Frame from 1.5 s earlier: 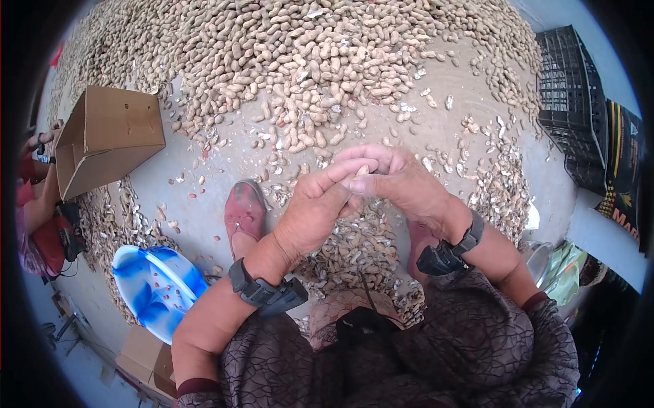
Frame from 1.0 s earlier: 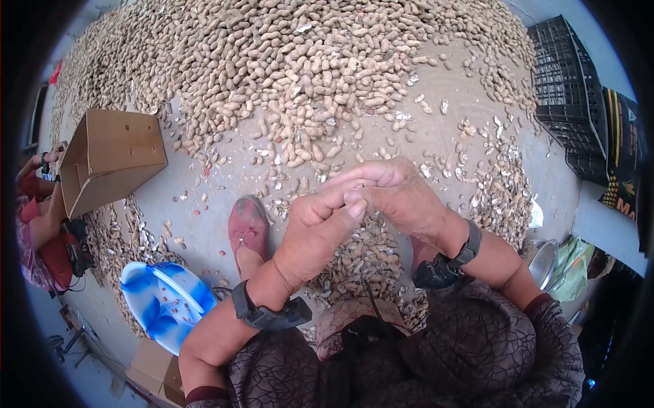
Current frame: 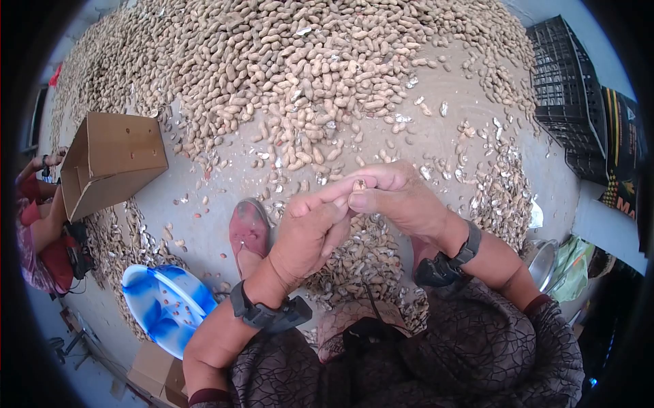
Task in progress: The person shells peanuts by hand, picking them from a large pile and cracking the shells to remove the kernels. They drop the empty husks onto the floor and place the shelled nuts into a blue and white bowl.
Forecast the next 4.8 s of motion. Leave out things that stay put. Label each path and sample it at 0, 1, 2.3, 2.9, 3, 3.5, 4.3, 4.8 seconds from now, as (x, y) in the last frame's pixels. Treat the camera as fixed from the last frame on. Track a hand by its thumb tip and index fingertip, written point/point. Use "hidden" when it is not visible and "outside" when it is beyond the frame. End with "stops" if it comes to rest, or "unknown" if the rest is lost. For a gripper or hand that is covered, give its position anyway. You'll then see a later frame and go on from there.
peanut in shell: (359, 188) (330, 172) (345, 214) hidden hidden hidden hidden hidden
peanut in shell: hidden hidden hidden hidden hidden (369, 178) (432, 272) hidden
left hand: (346, 204)/(369, 185) (318, 163)/(336, 161) (345, 211)/(355, 207) (316, 203)/(326, 205) (318, 202)/(329, 203) (324, 192)/(340, 201) (423, 321)/(439, 279) unknown
right hand: (352, 201)/(337, 195) (341, 173)/(342, 188) (349, 215)/(350, 207) (370, 195)/(380, 187) (380, 169)/(388, 162) (377, 181)/(381, 176) (457, 316)/(413, 212) unknown

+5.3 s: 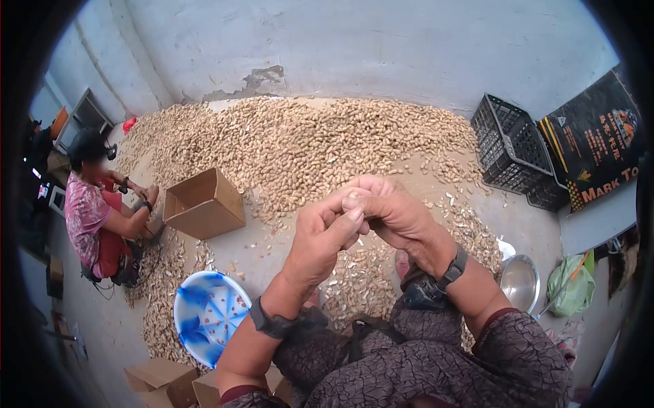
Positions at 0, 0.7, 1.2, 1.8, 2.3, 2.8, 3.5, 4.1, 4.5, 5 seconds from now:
peanut in shell: (353, 196) (332, 203) (345, 199) (346, 211) (329, 194) (311, 185) (333, 198) (354, 206) (357, 208) (361, 212)
left hand: (359, 213)/(373, 196) (341, 209)/(347, 211) (346, 203)/(360, 195) (326, 207)/(357, 205) (325, 193)/(340, 187) (308, 187)/(320, 185) (324, 189)/(339, 193) (347, 197)/(357, 211) (369, 203)/(377, 214) (365, 215)/(368, 219)
right hand: (350, 197)/(342, 202) (327, 204)/(324, 206) (346, 200)/(337, 206) (338, 219)/(334, 215) (334, 190)/(336, 203) (313, 182)/(318, 195) (336, 192)/(335, 202) (356, 213)/(366, 216) (373, 206)/(380, 208) (369, 211)/(371, 209)

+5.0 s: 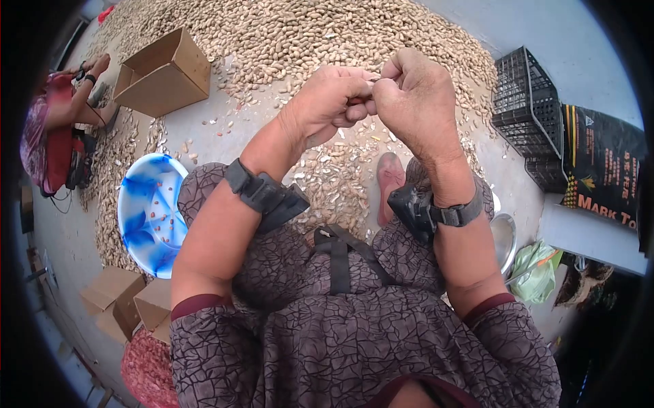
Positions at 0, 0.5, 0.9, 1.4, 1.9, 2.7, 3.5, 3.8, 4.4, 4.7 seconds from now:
peanut in shell: (373, 82) (334, 85) (309, 92) hidden hidden hidden hidden hidden hidden hidden
red peanut kernels: hidden hidden hidden (213, 80) (204, 74) (225, 48) (227, 47) (239, 61) hidden hidden
small peanut in shell: hidden hidden hidden hidden hidden hidden (284, 90) (276, 59) (269, 70) (275, 67)
left hand: (378, 88)/(382, 95) (333, 94)/(351, 92) (298, 97)/(321, 89) (214, 57)/(227, 60) (201, 49)/(218, 47) (221, 36)/(234, 35) (231, 29)/(242, 27) (245, 39)/(255, 48) (263, 66)/(267, 69) (266, 69)/(271, 70)
right hand: (386, 84)/(388, 83) (356, 84)/(354, 84) (330, 85)/(327, 84) (313, 123)/(316, 118) (311, 105)/(311, 101) (309, 123)/(306, 118) (286, 91)/(289, 89) (277, 58)/(282, 55) (269, 72)/(269, 70) (283, 61)/(279, 66)

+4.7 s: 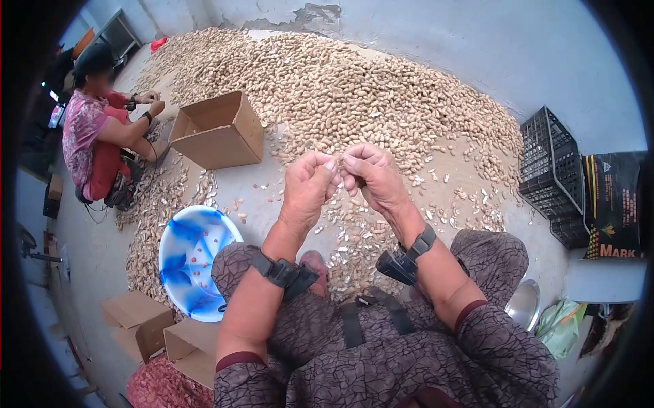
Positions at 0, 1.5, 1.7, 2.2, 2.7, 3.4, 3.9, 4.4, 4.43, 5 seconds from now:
red peanut kernels: hidden hidden hidden hidden hidden hidden (322, 210) (309, 218) (306, 218) hidden
small peanut in shell: (340, 161) (327, 190) (321, 201) (312, 194) (317, 206) (329, 189) (328, 195) (337, 192) (338, 188) (351, 202)
left hand: (334, 163)/(337, 162) (319, 186)/(325, 186) (315, 198)/(319, 197) (311, 194)/(318, 195) (310, 196)/(317, 204) (324, 186)/(330, 192) (316, 186)/(328, 193) (304, 192)/(319, 200) (299, 191)/(316, 199) (319, 202)/(331, 195)
right hand: (348, 158)/(343, 160) (332, 191)/(333, 196) (325, 200)/(326, 206) (313, 195)/(317, 206) (323, 210)/(326, 219) (335, 187)/(336, 197) (335, 192)/(336, 198) (342, 189)/(344, 200) (344, 187)/(345, 200) (357, 195)/(346, 195)

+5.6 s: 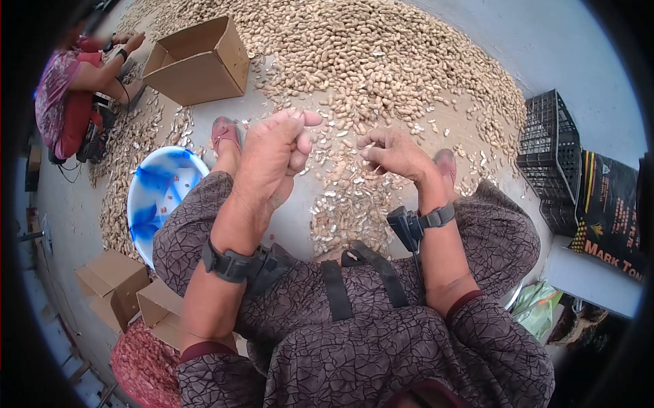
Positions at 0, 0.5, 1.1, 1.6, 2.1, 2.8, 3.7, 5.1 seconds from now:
red peanut kernels: hidden (255, 122) (242, 116) (238, 116) (224, 114) hidden hidden hidden
handful of unshelled peanuts: hidden hidden hidden hidden hidden (351, 171) (343, 141) hidden
dusky peanut in shell: hidden hidden hidden hidden hidden hidden (333, 127) (440, 89)
left hand: (300, 114)/(317, 121) (261, 88)/(282, 96) (248, 81)/(271, 88) (247, 81)/(265, 91) (232, 83)/(252, 89) (131, 111)/(142, 110) (329, 134)/(337, 116) (438, 105)/(448, 88)
right hand: (364, 156)/(358, 154) (354, 139)/(356, 139) (345, 149)/(352, 145) (351, 148)/(353, 147) (325, 156)/(328, 151) (343, 161)/(342, 168) (341, 118)/(320, 118) (448, 92)/(414, 76)

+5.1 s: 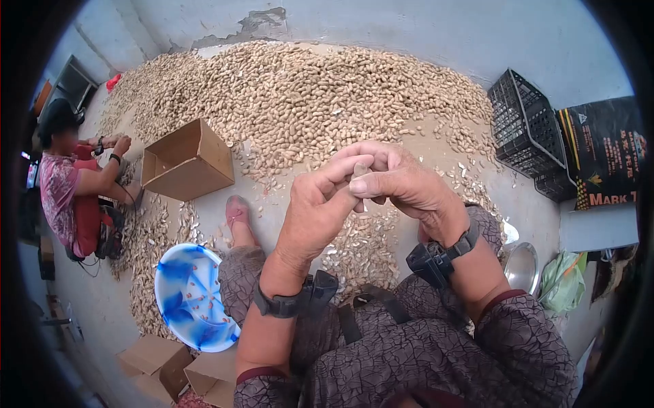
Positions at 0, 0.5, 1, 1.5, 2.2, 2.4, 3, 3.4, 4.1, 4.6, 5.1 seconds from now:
dusky peanut in shell: (361, 171) (370, 171) (366, 148) (368, 168) (367, 176) (368, 168) (347, 182) (355, 177) hidden hidden hidden
left hand: (364, 184)/(372, 161) (380, 189)/(385, 180) (362, 156)/(373, 135) (357, 164)/(358, 157) (355, 169)/(358, 173) (341, 163)/(348, 166) (333, 158)/(357, 176) (340, 163)/(361, 171) (357, 174)/(362, 167) (358, 173)/(369, 183) (361, 180)/(368, 191)
right hand: (357, 182)/(340, 168) (363, 175)/(347, 173) (374, 152)/(366, 160) (366, 173)/(374, 178) (373, 185)/(374, 189) (371, 177)/(367, 183) (364, 181)/(370, 182) (367, 174)/(368, 174) (364, 164)/(356, 166) (371, 155)/(368, 163) (363, 163)/(368, 170)

